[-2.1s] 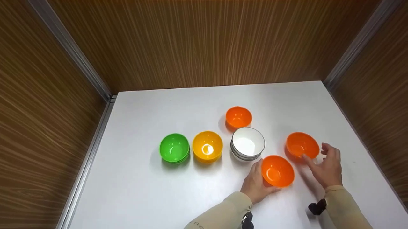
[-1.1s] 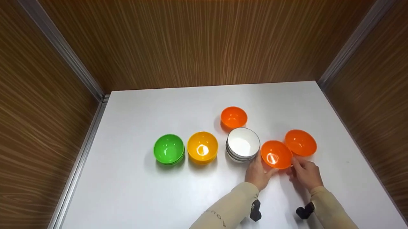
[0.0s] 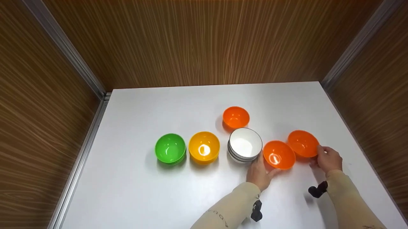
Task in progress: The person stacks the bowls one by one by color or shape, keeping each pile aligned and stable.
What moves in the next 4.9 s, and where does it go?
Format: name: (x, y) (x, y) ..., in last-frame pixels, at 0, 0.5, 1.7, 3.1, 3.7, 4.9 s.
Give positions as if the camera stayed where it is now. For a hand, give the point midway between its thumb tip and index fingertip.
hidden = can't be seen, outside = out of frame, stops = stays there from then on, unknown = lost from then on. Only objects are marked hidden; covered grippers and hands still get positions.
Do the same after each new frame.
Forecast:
orange plastic bowl: (303, 144) (310, 140) (290, 143) (282, 150) stops
right hand: (321, 146) (325, 143) (306, 137) (298, 142) (299, 140) unknown

